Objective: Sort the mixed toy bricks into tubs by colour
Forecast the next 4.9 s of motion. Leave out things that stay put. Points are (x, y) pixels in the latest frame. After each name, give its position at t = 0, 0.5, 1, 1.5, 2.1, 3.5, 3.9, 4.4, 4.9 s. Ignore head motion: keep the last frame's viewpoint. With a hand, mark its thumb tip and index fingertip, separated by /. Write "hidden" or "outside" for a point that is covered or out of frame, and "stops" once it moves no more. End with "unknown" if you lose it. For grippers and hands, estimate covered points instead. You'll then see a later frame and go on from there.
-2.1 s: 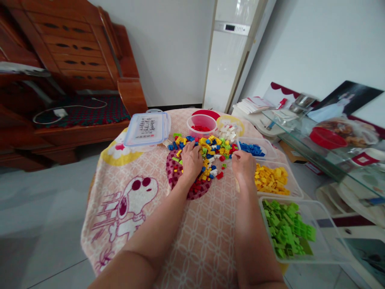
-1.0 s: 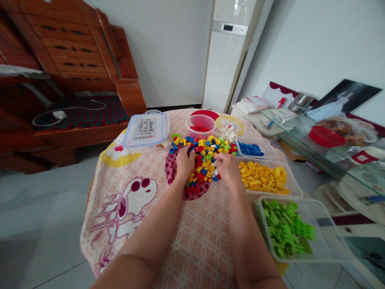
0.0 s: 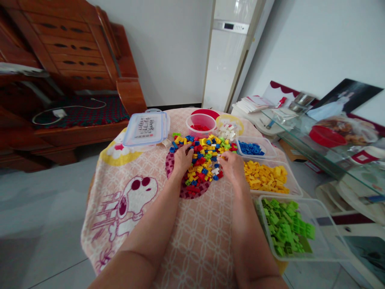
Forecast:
white toy brick: (215, 172) (215, 172) (215, 172) (215, 172) (215, 172) (224, 148) hidden hidden hidden
small yellow toy brick: (220, 159) (246, 157) hidden hidden hidden hidden hidden hidden hidden
right hand: (219, 158)/(219, 158) (243, 158)/(241, 153) (219, 160)/(217, 158) (223, 159)/(218, 161) (234, 149)/(230, 143) (226, 152)/(223, 150) (223, 156)/(218, 156) (220, 162)/(215, 162) (217, 169)/(212, 164)

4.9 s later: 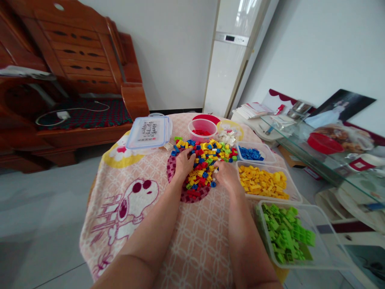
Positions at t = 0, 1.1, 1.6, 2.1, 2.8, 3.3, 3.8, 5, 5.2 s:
right hand: (217, 173)/(213, 168) (217, 162)/(213, 161) (216, 165)/(214, 168) (217, 162)/(215, 164) (236, 153)/(233, 147) (228, 159)/(223, 160) (251, 152)/(248, 151) unknown

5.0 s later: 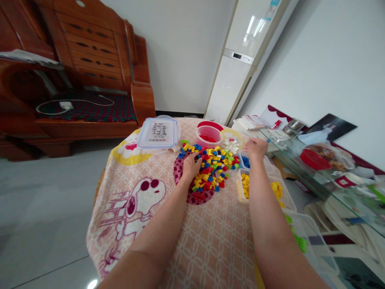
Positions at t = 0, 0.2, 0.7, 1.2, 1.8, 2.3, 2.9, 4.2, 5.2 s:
left hand: (199, 158)/(199, 153) (199, 159)/(199, 153) (198, 158)/(199, 153) (198, 158)/(198, 153) (204, 165)/(204, 152) (192, 157)/(198, 152) (190, 157)/(199, 152) (194, 158)/(199, 153) (194, 158)/(199, 153)

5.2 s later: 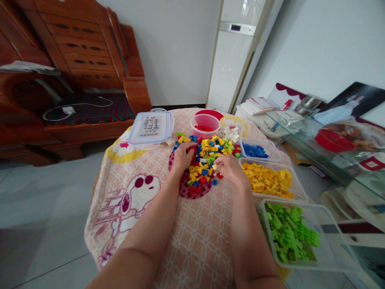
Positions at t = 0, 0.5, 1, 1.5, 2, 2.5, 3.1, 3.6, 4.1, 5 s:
small yellow toy brick: (215, 167) (243, 160) hidden hidden hidden hidden hidden hidden hidden hidden
right hand: (219, 167)/(212, 167) (242, 161)/(240, 162) (224, 157)/(222, 157) (220, 161)/(216, 160) (238, 156)/(233, 157) (246, 156)/(242, 155) (215, 170)/(210, 172) (212, 172)/(211, 173) (235, 163)/(232, 166) (210, 168)/(209, 169)

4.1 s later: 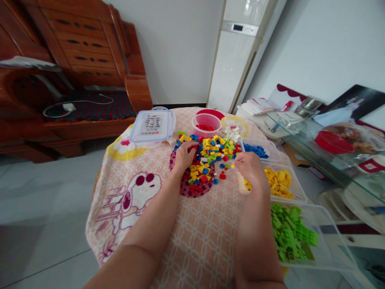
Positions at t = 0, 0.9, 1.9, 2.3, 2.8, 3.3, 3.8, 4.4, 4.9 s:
small yellow toy brick: hidden hidden (218, 163) (244, 160) hidden hidden hidden hidden hidden
right hand: (236, 163)/(233, 165) (210, 167)/(209, 168) (222, 167)/(221, 167) (246, 163)/(246, 162) (219, 169)/(218, 174) (215, 181)/(216, 180) (219, 176)/(216, 176) (248, 163)/(246, 165) (218, 166)/(218, 168)

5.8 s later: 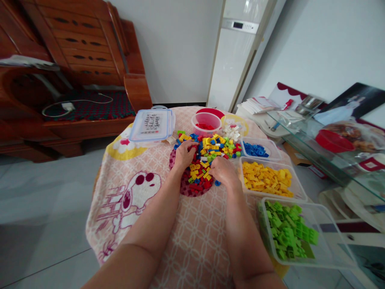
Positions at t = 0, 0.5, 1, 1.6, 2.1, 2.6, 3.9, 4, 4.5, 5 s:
right hand: (213, 170)/(212, 168) (222, 164)/(220, 167) (250, 160)/(249, 160) (212, 163)/(211, 165) (207, 165)/(205, 165) (219, 159)/(216, 160) (210, 163)/(208, 164) stops

